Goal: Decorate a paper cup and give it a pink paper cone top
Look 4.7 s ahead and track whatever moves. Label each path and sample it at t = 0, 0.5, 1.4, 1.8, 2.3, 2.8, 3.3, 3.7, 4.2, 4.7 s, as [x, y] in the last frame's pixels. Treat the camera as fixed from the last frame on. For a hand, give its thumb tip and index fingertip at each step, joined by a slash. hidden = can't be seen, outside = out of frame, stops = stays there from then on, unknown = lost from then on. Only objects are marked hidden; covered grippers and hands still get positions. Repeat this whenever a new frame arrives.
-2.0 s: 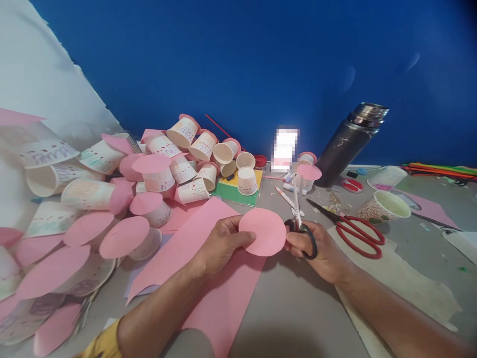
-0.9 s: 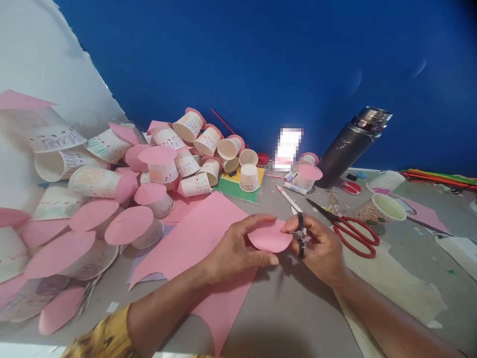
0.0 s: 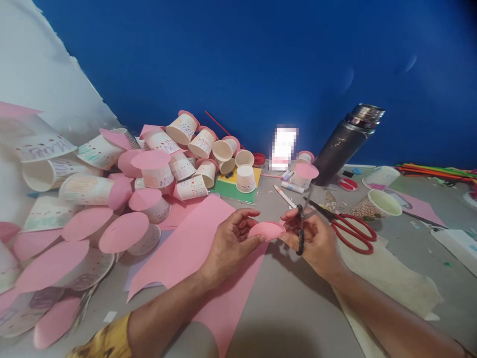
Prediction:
pink paper circle: [267, 231] [267, 232] [266, 231] [266, 231] [267, 234] [266, 236] [266, 235] [263, 232] [262, 239] [241, 224]
black-handled scissors: [301, 219] [294, 220] [288, 220] [288, 223] [287, 224] [286, 225] [285, 226] [287, 222] [280, 229] [274, 243]
left hand: [269, 235]/[258, 215] [271, 237]/[263, 227] [268, 237]/[262, 239] [271, 241]/[265, 237] [271, 245]/[264, 238] [271, 245]/[265, 238] [271, 248]/[267, 236] [267, 245]/[263, 231] [274, 241]/[265, 245] [252, 222]/[242, 227]
right hand: [278, 235]/[285, 221] [276, 238]/[281, 228] [273, 237]/[277, 230] [272, 239]/[277, 232] [271, 242]/[277, 235] [271, 244]/[277, 237] [272, 245]/[275, 238] [274, 243]/[275, 232] [266, 251]/[274, 244] [272, 260]/[273, 264]

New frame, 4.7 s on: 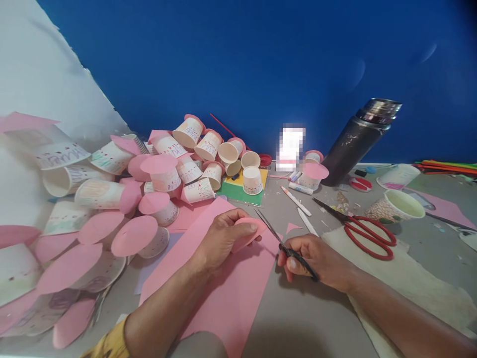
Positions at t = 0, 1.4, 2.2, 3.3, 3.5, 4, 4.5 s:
pink paper circle: [250, 228] [266, 240] [249, 231] [245, 234] [247, 236] [267, 253] [274, 249]
black-handled scissors: [284, 248] [296, 229] [283, 251] [283, 255] [285, 246] [293, 237] [302, 228]
left hand: [261, 226]/[250, 231] [274, 242]/[259, 246] [258, 231]/[249, 234] [255, 235]/[247, 237] [258, 239]/[249, 241] [281, 260]/[273, 264] [269, 250]/[263, 255]
right hand: [283, 266]/[284, 270] [282, 250]/[286, 249] [284, 272]/[287, 279] [278, 275]/[298, 284] [278, 268]/[292, 270] [279, 263]/[283, 253] [283, 250]/[286, 238]

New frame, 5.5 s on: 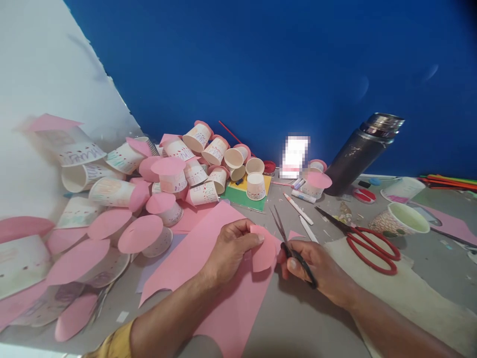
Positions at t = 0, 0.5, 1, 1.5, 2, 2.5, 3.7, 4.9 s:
pink paper circle: [265, 249] [274, 261] [277, 262] [269, 249] [275, 247] [278, 244] [278, 251] [268, 238]
black-handled scissors: [288, 247] [297, 245] [299, 242] [300, 237] [301, 236] [304, 230] [304, 237] [298, 238]
left hand: [265, 239]/[255, 243] [276, 253]/[270, 257] [282, 254]/[272, 260] [270, 237]/[263, 242] [278, 246]/[277, 254] [281, 253]/[276, 263] [282, 251]/[280, 259] [272, 234]/[270, 244]
right hand: [281, 265]/[284, 268] [281, 265]/[286, 259] [285, 265]/[289, 260] [283, 259]/[285, 251] [281, 257]/[287, 251] [288, 250]/[290, 245] [285, 256]/[289, 250] [285, 252]/[287, 260]

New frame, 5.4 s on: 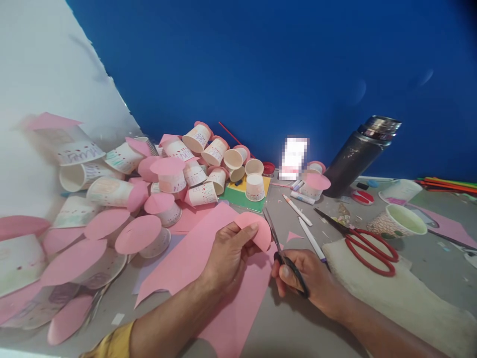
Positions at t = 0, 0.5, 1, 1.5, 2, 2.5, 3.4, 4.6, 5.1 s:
pink paper circle: [258, 230] [257, 230] [257, 230] [256, 228] [255, 228] [254, 227] [267, 234] [272, 239] [269, 251]
black-handled scissors: [281, 254] [281, 254] [280, 254] [281, 255] [281, 256] [280, 256] [301, 237] [308, 232] [311, 229]
left hand: [261, 224]/[262, 230] [261, 225]/[263, 233] [261, 225]/[263, 236] [261, 225]/[264, 236] [262, 224]/[260, 239] [257, 225]/[260, 236] [275, 236]/[274, 248] [271, 246]/[274, 253] [274, 252]/[270, 239]
right hand: [276, 268]/[281, 285] [273, 270]/[284, 286] [270, 272]/[286, 286] [269, 274]/[287, 286] [269, 277]/[290, 287] [269, 273]/[290, 288] [280, 256]/[284, 255] [287, 251]/[292, 247] [290, 245]/[293, 241]

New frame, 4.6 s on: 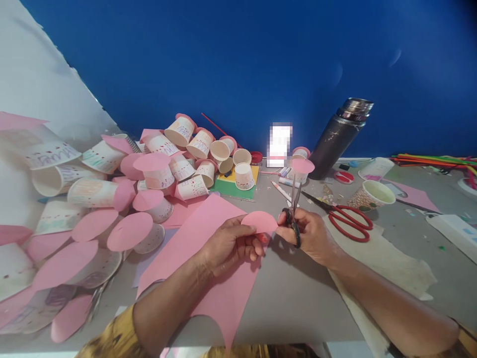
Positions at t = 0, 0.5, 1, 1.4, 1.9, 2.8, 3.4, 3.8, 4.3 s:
pink paper circle: [261, 222] [258, 232] [268, 230] [252, 216] [240, 206] [241, 208] [241, 208] [233, 202] [271, 236]
black-handled scissors: [293, 212] [296, 209] [296, 206] [283, 214] [268, 240] [267, 239] [268, 239] [270, 239] hidden
left hand: [259, 227]/[263, 234] [263, 233]/[259, 222] [268, 237]/[268, 239] [252, 220]/[251, 223] [238, 209]/[241, 210] [241, 210]/[242, 217] [241, 210]/[243, 215] [233, 206]/[235, 209] [273, 239]/[278, 241]
right hand: [275, 231]/[279, 227] [277, 225]/[280, 222] [277, 223]/[282, 221] [276, 222]/[276, 234] [261, 257]/[274, 261] [259, 255]/[279, 267] [261, 255]/[280, 267] [268, 260]/[280, 262] [273, 251]/[276, 255]

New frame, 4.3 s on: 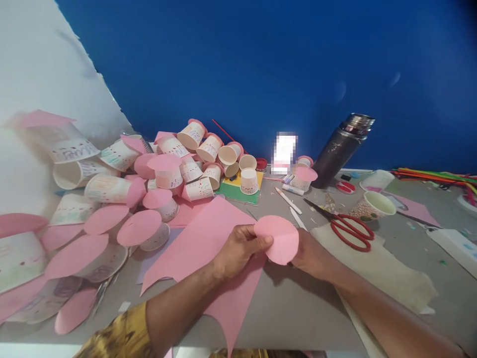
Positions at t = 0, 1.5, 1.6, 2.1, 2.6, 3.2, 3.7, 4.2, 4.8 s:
pink paper circle: [277, 239] [268, 233] [269, 233] [260, 227] [270, 242] [266, 242] [267, 244] [267, 248] [264, 243]
left hand: [279, 241]/[283, 244] [269, 232]/[264, 236] [270, 233]/[264, 237] [266, 230]/[263, 239] [272, 243]/[269, 228] [268, 229]/[270, 232] [272, 241]/[272, 237] [271, 242]/[271, 240] [264, 233]/[263, 236]
right hand: [277, 255]/[279, 259] [277, 228]/[282, 231] [276, 229]/[282, 233] [272, 236]/[275, 245] [278, 243]/[287, 252] [275, 235]/[284, 248] [276, 238]/[288, 252] [277, 240]/[288, 253] [280, 233]/[278, 236]

